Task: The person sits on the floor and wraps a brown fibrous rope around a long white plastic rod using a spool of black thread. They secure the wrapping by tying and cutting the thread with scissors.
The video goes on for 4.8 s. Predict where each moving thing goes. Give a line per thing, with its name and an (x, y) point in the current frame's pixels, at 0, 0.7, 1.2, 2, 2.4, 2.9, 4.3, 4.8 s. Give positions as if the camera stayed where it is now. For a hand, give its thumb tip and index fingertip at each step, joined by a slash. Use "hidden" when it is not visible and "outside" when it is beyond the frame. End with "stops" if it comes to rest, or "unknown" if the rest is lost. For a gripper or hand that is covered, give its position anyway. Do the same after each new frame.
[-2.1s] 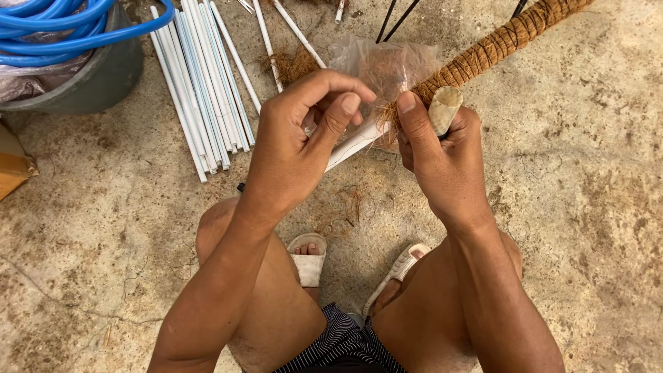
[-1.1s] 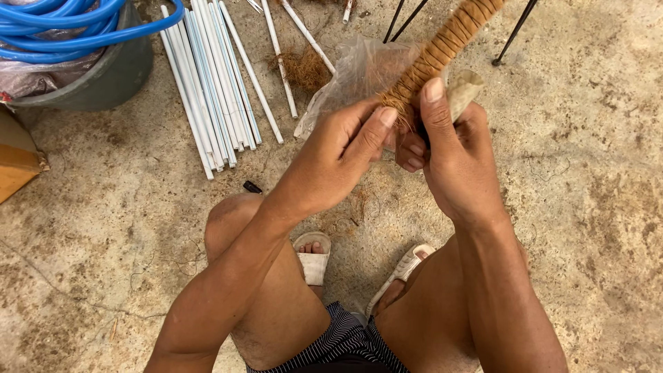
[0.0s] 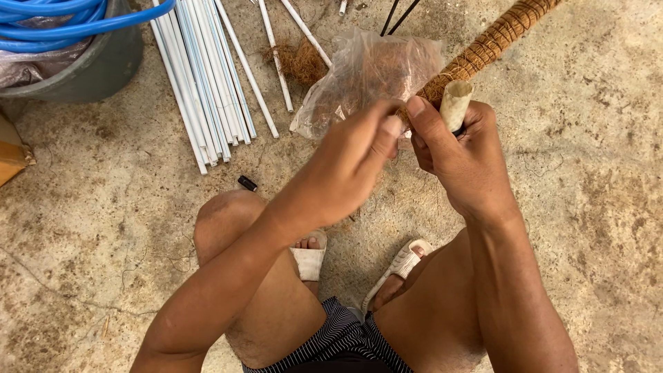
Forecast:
white rod wrapped in brown coir fiber: (471, 60) (441, 51) (446, 59) (476, 64) (466, 48) (474, 62) (458, 78) (495, 72)
spool of black thread on cream tube: (455, 108) (463, 81) (469, 102) (480, 109) (469, 82) (469, 106) (465, 119) (465, 116)
left hand: (394, 128)/(406, 115) (405, 106)/(408, 106) (407, 126)/(412, 108) (391, 134)/(408, 190) (410, 124)/(407, 126) (392, 125)/(408, 164) (416, 149)/(414, 172) (421, 142)/(419, 119)
right hand: (412, 105)/(420, 149) (444, 76)/(421, 127) (425, 95)/(423, 134) (434, 107)/(430, 144) (453, 81)/(430, 130) (426, 102)/(427, 147) (422, 120)/(417, 149) (424, 105)/(428, 144)

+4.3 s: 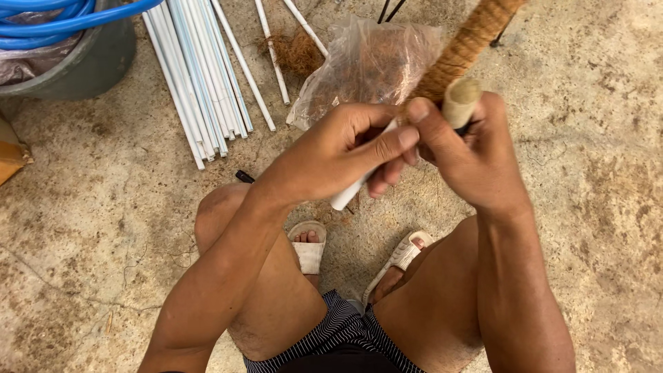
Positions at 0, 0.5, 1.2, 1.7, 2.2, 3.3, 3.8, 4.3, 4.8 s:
white rod wrapped in brown coir fiber: (451, 64) (490, 57) (483, 59) (502, 51) (534, 56) (566, 56) (533, 51) (583, 46) (533, 59)
spool of black thread on cream tube: (459, 107) (460, 104) (463, 107) (480, 99) (511, 95) (528, 87) (496, 85) (542, 74) (491, 93)
left hand: (409, 139)/(408, 163) (414, 132)/(412, 108) (405, 127)/(404, 159) (394, 163)/(391, 171) (383, 138)/(391, 136) (426, 153)/(417, 175) (417, 120)/(423, 142) (422, 182)/(401, 184) (401, 97)/(389, 107)
right hand: (414, 109)/(410, 140) (417, 93)/(422, 134) (415, 93)/(411, 135) (433, 82)/(438, 133) (476, 73)/(461, 125) (499, 65)/(476, 125) (467, 65)/(452, 115) (509, 50)/(483, 111) (457, 68)/(444, 127)

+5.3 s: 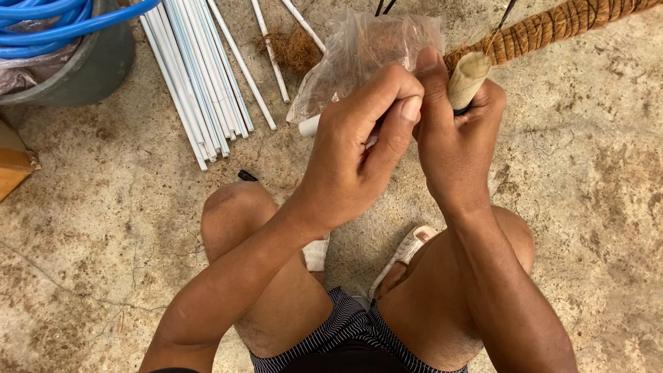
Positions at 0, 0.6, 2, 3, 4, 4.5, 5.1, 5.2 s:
white rod wrapped in brown coir fiber: (513, 41) (579, 26) (420, 57) (420, 53) (395, 56) (437, 59) (452, 56) (470, 57)
spool of black thread on cream tube: (465, 85) (544, 60) (471, 77) (455, 98) (448, 102) (461, 111) (467, 94) (469, 96)
left hand: (418, 105)/(415, 128) (328, 162)/(337, 139) (387, 105)/(403, 123) (382, 111)/(386, 88) (387, 111)/(387, 128) (395, 143)/(390, 145) (402, 122)/(394, 119) (405, 134)/(389, 105)
right hand: (429, 66)/(422, 117) (505, 43)/(488, 105) (440, 67)/(428, 107) (398, 89)/(403, 131) (401, 97)/(400, 131) (402, 99)/(429, 147) (426, 89)/(424, 112) (417, 83)/(422, 118)

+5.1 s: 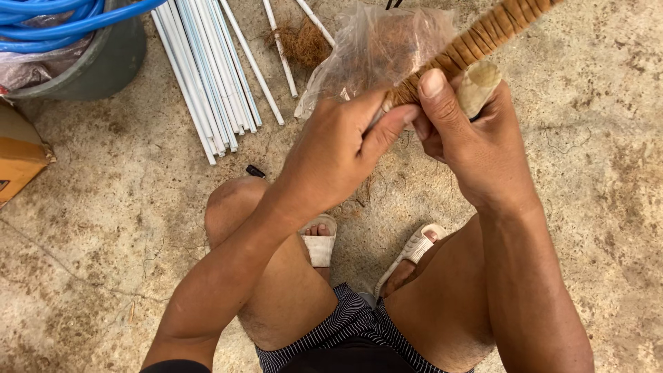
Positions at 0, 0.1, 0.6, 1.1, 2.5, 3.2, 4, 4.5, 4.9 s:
white rod wrapped in brown coir fiber: (461, 52) (479, 53) (516, 42) (527, 37) (464, 60) (462, 50) (389, 53) (477, 88) (638, 105)
spool of black thread on cream tube: (476, 91) (478, 93) (488, 82) (502, 71) (456, 99) (452, 89) (453, 92) (416, 160) (407, 150)
left hand: (408, 120)/(401, 116) (411, 132)/(396, 102) (426, 104)/(415, 94) (425, 184)/(404, 169) (378, 112)/(387, 152) (403, 126)/(392, 139) (372, 83)/(394, 84) (392, 146)/(384, 135) (383, 155)/(386, 145)
right hand: (433, 86)/(431, 109) (424, 80)/(428, 116) (437, 66)/(434, 111) (458, 55)/(454, 108) (409, 88)/(410, 133) (410, 80)/(414, 132) (407, 86)/(397, 130) (408, 170)/(402, 149) (419, 159)/(387, 139)

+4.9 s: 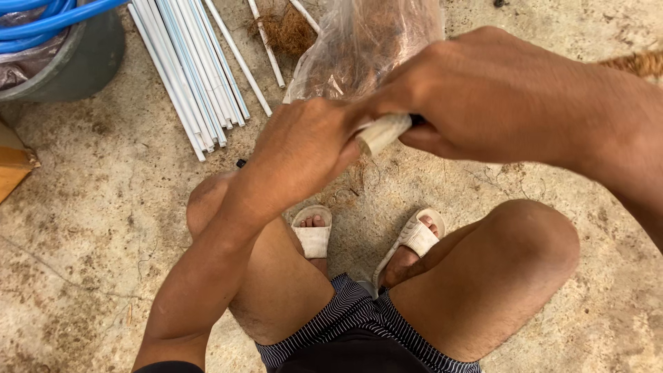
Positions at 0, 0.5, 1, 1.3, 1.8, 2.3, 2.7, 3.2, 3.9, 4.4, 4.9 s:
white rod wrapped in brown coir fiber: (627, 65) (480, 143) (480, 166) (496, 194) (494, 195) (609, 198) (569, 179) (581, 195) (569, 191) stops
spool of black thread on cream tube: (388, 130) (396, 101) (403, 116) (411, 152) (413, 151) (421, 148) (403, 131) (423, 137) (415, 139) (415, 135) (422, 136)
left hand: (367, 137)/(370, 126) (362, 152)/(353, 143) (370, 156)/(360, 141) (385, 209)/(375, 171) (398, 198)/(377, 201) (399, 203)/(388, 190) (397, 204)/(372, 188) (384, 180)/(387, 175) (401, 195)/(388, 176) (404, 194)/(381, 178) (405, 200)/(389, 172)
right hand: (401, 137)/(368, 119) (372, 146)/(369, 132) (389, 152)/(395, 159) (400, 180)/(395, 180) (398, 182)/(400, 183) (421, 180)/(409, 169) (388, 163)/(394, 149) (400, 168)/(416, 163) (391, 164)/(397, 153) (396, 165)/(415, 161) (403, 165)/(420, 161)

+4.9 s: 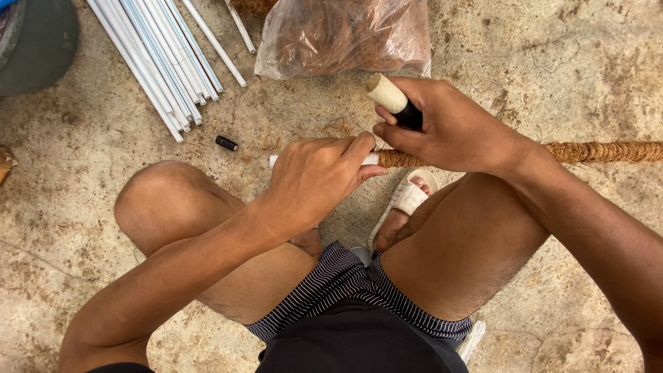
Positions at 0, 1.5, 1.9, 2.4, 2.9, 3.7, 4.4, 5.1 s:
white rod wrapped in brown coir fiber: (565, 152) (592, 162) (601, 165) (603, 160) (450, 167) (512, 170) (478, 164) (487, 171)
spool of black thread on cream tube: (395, 102) (406, 109) (403, 109) (400, 115) (414, 110) (400, 125) (408, 113) (413, 125)
left hand: (382, 175)/(364, 145) (382, 172)/(368, 151) (383, 170)/(362, 155) (377, 176)/(370, 162) (384, 171)/(366, 158) (378, 182)/(374, 160) (375, 173)/(367, 152) (385, 179)/(373, 161)
right hand: (376, 136)/(394, 131) (388, 154)/(397, 143) (384, 154)/(405, 147) (384, 157)/(392, 149) (398, 158)/(411, 152) (394, 168)/(386, 160) (399, 157)/(410, 153) (402, 160)/(408, 164)

